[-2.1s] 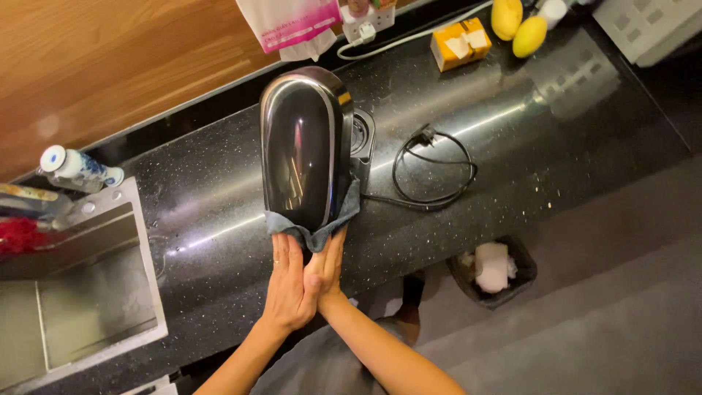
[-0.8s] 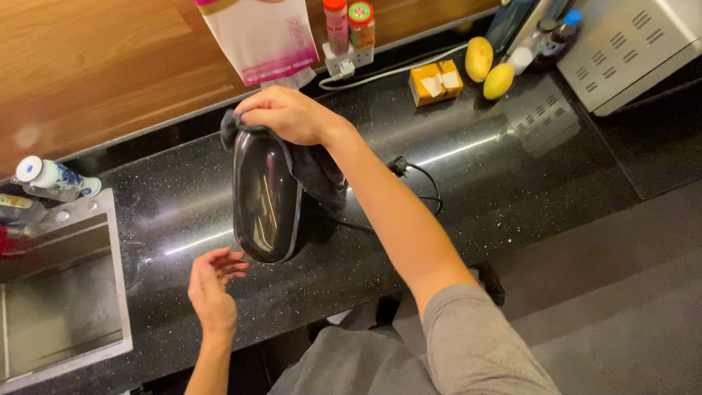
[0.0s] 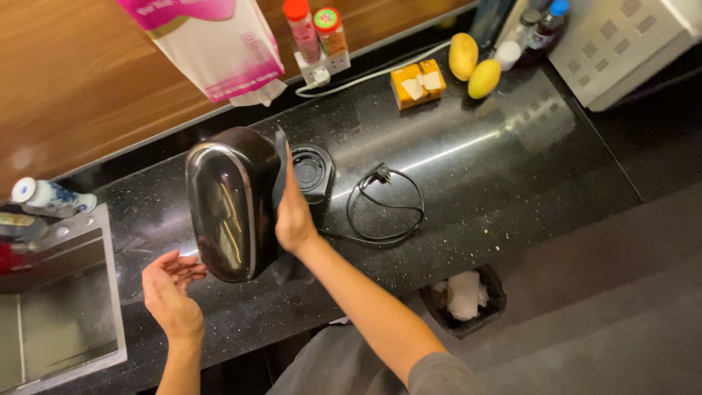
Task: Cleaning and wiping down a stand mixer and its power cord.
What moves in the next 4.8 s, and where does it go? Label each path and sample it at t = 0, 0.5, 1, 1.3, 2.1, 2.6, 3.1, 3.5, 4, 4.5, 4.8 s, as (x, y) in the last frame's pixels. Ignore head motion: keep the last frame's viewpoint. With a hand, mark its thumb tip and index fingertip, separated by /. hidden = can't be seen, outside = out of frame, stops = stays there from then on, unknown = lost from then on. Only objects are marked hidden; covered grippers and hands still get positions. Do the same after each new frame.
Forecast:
black stand mixer: (244, 202) (244, 202) (244, 202) (275, 211) (284, 207) (279, 200) (274, 207) (278, 209) (269, 206) (251, 210) (244, 217)
dark gray cloth: (281, 170) (291, 155) (295, 165) (298, 173) (313, 224) (323, 225) (302, 190) (320, 214) (315, 205) (327, 211) (316, 212)
left hand: (155, 268)/(176, 253) (148, 279)/(163, 262) (284, 191)/(195, 132) (271, 230)/(233, 145) (275, 229)/(258, 142) (267, 226)/(248, 138) (265, 235)/(243, 146) (265, 238)/(243, 149) (260, 233)/(239, 143) (248, 230)/(225, 140) (234, 237)/(206, 149)
right hand: (281, 189)/(285, 148) (243, 121)/(240, 133) (271, 130)/(248, 128) (301, 182)/(284, 151) (264, 186)/(252, 194) (317, 193)/(289, 217) (306, 171)/(292, 144) (291, 163)/(287, 188) (307, 180)/(286, 192) (336, 196)/(320, 197) (323, 201)/(308, 201)

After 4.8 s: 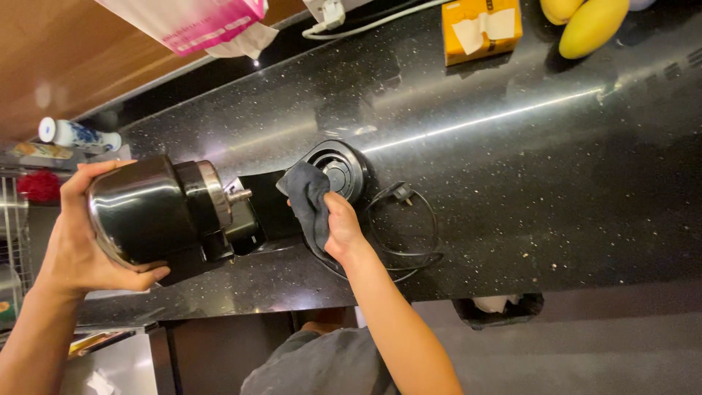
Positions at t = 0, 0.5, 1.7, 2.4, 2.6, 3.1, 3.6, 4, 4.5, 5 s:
black stand mixer: (219, 208) (189, 212) (192, 217) (190, 215) (196, 216) (194, 220) (194, 220) (191, 219) (199, 222) (211, 223)
dark gray cloth: (308, 203) (248, 197) (194, 254) (194, 248) (186, 254) (191, 259) (174, 262) (176, 244) (191, 263) (202, 253)
left hand: (166, 266)/(107, 165) (131, 285)/(52, 193) (141, 296)/(52, 225) (141, 291)/(52, 223) (145, 294)/(56, 224) (139, 295)/(51, 226) (142, 297)/(54, 231) (140, 298)/(47, 233) (150, 300)/(51, 238) (159, 298)/(72, 229)
right hand: (319, 190)/(300, 189) (257, 196)/(245, 183) (190, 262)/(177, 238) (195, 254)/(185, 231) (188, 263)/(181, 238) (198, 270)/(186, 245) (177, 274)/(161, 248) (175, 247)/(152, 223) (181, 268)/(185, 252) (205, 269)/(205, 239)

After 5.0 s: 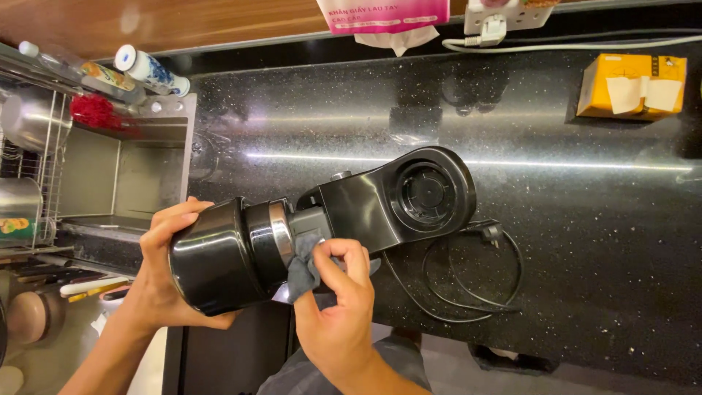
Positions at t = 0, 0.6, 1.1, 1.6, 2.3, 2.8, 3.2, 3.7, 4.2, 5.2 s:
black stand mixer: (313, 233) (304, 234) (301, 227) (309, 226) (305, 223) stops
dark gray cloth: (306, 267) (292, 281) (298, 273) (305, 270) (302, 259) (297, 263) (300, 263) (295, 268) (305, 263) (298, 253)
left hand: (240, 295)/(187, 216) (232, 303)/(174, 220) (236, 292)/(175, 214) (233, 300)/(176, 212) (230, 302)/(169, 213) (225, 301)/(161, 216) (223, 295)/(169, 216) (227, 306)/(169, 216) (228, 303)/(165, 217) (230, 301)/(171, 208)
right hand: (307, 284)/(313, 253) (291, 291)/(297, 269) (286, 279)/(283, 258) (288, 276)/(288, 242) (277, 265)/(293, 241) (283, 276)/(286, 235) (283, 280)/(292, 236) (286, 268)/(295, 236) (298, 266)/(295, 240) (291, 273)/(289, 228)

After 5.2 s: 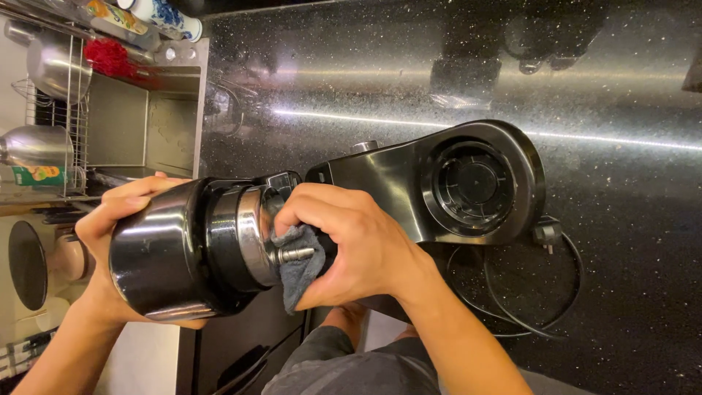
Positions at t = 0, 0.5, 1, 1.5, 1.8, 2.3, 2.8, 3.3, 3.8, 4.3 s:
black stand mixer: (316, 214) (317, 213) (316, 217) (320, 209) (336, 213) (341, 228) (337, 216) (355, 237) (338, 225) (321, 208)
dark gray cloth: (302, 263) (302, 266) (296, 277) (294, 258) (321, 249) (345, 277) (345, 258) (393, 276) (370, 266) (369, 271)
left hand: (225, 306)/(143, 204) (223, 311)/(139, 208) (219, 311)/(143, 204) (222, 305)/(138, 193) (236, 304)/(154, 192) (239, 297)/(194, 182) (246, 279)/(184, 176) (250, 297)/(237, 194) (235, 297)/(189, 200) (236, 285)/(156, 202)
right hand: (292, 286)/(291, 234) (292, 281)/(292, 232) (289, 287)/(280, 250) (283, 272)/(282, 239) (307, 244)/(327, 239) (340, 281)/(348, 267) (341, 261)/(349, 255) (368, 232)/(353, 248) (376, 253)/(364, 252) (387, 273)/(365, 242)

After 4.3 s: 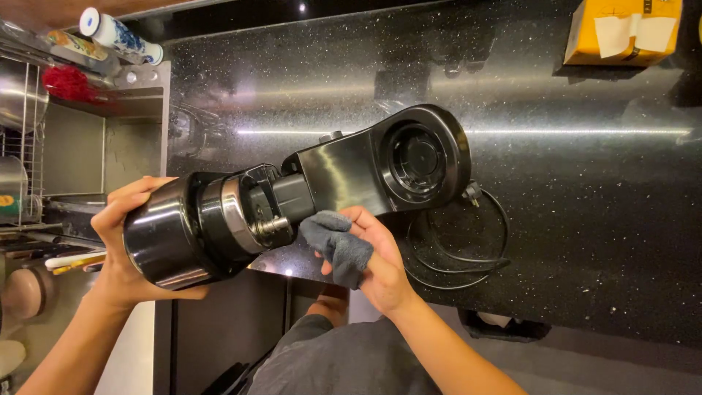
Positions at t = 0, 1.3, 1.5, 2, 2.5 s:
black stand mixer: (291, 200) (298, 199) (297, 201) (300, 195) (299, 188)
dark gray cloth: (338, 246) (412, 249) (391, 258) (359, 210) (331, 190)
right hand: (353, 243)/(332, 223) (397, 245)/(419, 248) (386, 227)/(372, 234) (383, 184)/(349, 174) (357, 179)/(322, 158)

